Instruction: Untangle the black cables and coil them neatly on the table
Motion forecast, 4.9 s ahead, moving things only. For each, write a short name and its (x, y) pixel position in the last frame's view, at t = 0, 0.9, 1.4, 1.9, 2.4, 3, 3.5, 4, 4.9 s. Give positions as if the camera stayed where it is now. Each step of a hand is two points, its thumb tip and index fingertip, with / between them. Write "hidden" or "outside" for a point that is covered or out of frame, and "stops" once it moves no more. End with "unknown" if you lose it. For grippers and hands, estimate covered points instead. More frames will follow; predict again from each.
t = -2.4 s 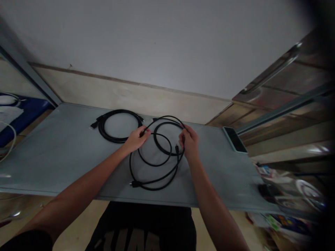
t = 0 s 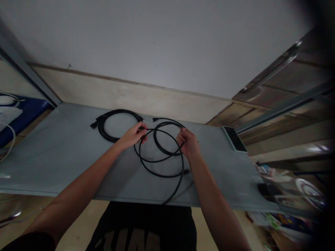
black cable with plugs: (161, 153) (163, 152) (164, 157) (165, 156) (163, 156) (163, 159) (163, 157) (155, 163) (164, 157)
left hand: (148, 131)/(148, 131) (151, 138)/(150, 135) (152, 138)/(150, 138) (147, 133)/(150, 132) (150, 132)/(150, 133) (144, 130)/(144, 129) (146, 135)/(149, 132) (141, 146)/(143, 146) (144, 135)/(146, 131)
right hand: (180, 129)/(181, 131) (185, 130)/(186, 126) (193, 128)/(190, 129) (168, 137)/(164, 130) (180, 131)/(176, 126) (187, 134)/(184, 133) (213, 126)/(210, 127) unknown

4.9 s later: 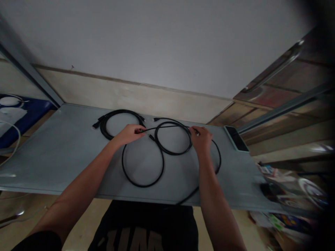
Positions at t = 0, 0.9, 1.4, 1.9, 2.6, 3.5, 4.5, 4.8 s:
black cable with plugs: (165, 157) (170, 152) (169, 155) (174, 152) (178, 147) (163, 141) (160, 150) (159, 160)
left hand: (145, 135)/(147, 131) (145, 133)/(148, 130) (145, 137)/(149, 135) (143, 139)/(146, 138) (142, 128)/(135, 135) (119, 111)/(118, 127) (149, 126)/(151, 129) (153, 132)/(153, 129)
right hand: (189, 128)/(188, 129) (183, 129)/(180, 126) (168, 137)/(164, 134) (183, 138)/(174, 133) (196, 126)/(198, 130) (158, 153)/(155, 146) (163, 123)/(163, 124) (152, 133)/(152, 135)

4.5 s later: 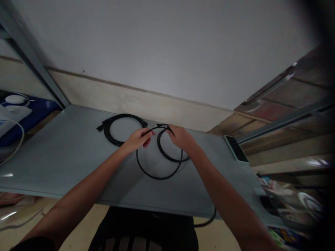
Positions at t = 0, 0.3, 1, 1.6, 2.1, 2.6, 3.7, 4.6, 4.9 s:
black cable with plugs: (163, 157) (162, 166) (166, 152) (154, 135) (170, 136) (165, 146) (161, 150) (158, 153) (160, 155)
left hand: (154, 133)/(155, 135) (157, 138)/(157, 135) (152, 135)/(152, 135) (124, 109)/(124, 120) (141, 119)/(144, 125) (149, 131)/(147, 134) (147, 130)/(146, 134) (144, 126)/(145, 130) (146, 129)/(147, 132)
right hand: (167, 130)/(166, 131) (156, 138)/(155, 141) (177, 125)/(174, 127) (174, 138)/(170, 138) (184, 115)/(180, 113) (167, 120)/(165, 124) unknown

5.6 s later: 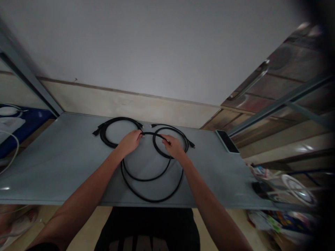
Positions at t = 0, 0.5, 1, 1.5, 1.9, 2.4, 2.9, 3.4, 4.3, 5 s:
black cable with plugs: (152, 166) (148, 172) (148, 168) (146, 168) (146, 166) (149, 155) (151, 146) (155, 141) (152, 138) (121, 129)
left hand: (143, 136)/(144, 135) (148, 141)/(150, 142) (150, 143)/(155, 145) (151, 142)/(152, 141) (148, 142)/(151, 137) (147, 134)/(144, 137) (140, 125)/(142, 131) (139, 124)/(138, 134) (138, 123)/(134, 131) (107, 119)/(108, 119)

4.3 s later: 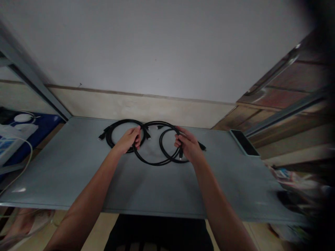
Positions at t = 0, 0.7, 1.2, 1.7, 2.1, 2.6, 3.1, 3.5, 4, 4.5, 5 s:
black cable with plugs: (158, 143) (126, 133) (126, 135) stops
black cable with plugs: (178, 144) (178, 144) (178, 144) (178, 144) (176, 153) (175, 156) (186, 161) (185, 162) (185, 167) (185, 175) (185, 167)
left hand: (142, 126)/(139, 135) (112, 122)/(113, 122) (114, 128)/(113, 124) (155, 138)/(157, 135) (169, 147)/(171, 140) (164, 141)/(168, 137) (166, 159)/(169, 156) (157, 150)/(161, 145) (152, 157)/(158, 153) (153, 172)/(160, 171) (155, 152)/(159, 148)
right hand: (177, 136)/(175, 128) (145, 126)/(141, 122) (140, 128)/(139, 124) (180, 130)/(179, 129) (176, 135)/(175, 133) (179, 140)/(175, 136) (187, 152)/(182, 153) (188, 141)/(182, 139) (186, 145)/(179, 139) (186, 158)/(180, 158) (193, 147)/(188, 146)

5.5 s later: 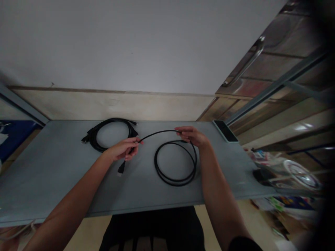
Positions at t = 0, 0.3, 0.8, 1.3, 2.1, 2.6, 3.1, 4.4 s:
black cable with plugs: (171, 157) (170, 161) (165, 147) (167, 151) (166, 146) (161, 142) (160, 142) (157, 148)
left hand: (141, 145)/(143, 144) (144, 147)/(147, 145) (137, 137)/(138, 134) (136, 134)/(139, 136) (133, 130)/(134, 131) (131, 130)/(133, 127) unknown
right hand: (180, 134)/(174, 129) (177, 147)/(172, 148) (183, 129)/(178, 123) (178, 138)/(173, 134) (176, 136)/(171, 132) (177, 130)/(174, 127) (177, 130)/(172, 123) (178, 133)/(173, 130)

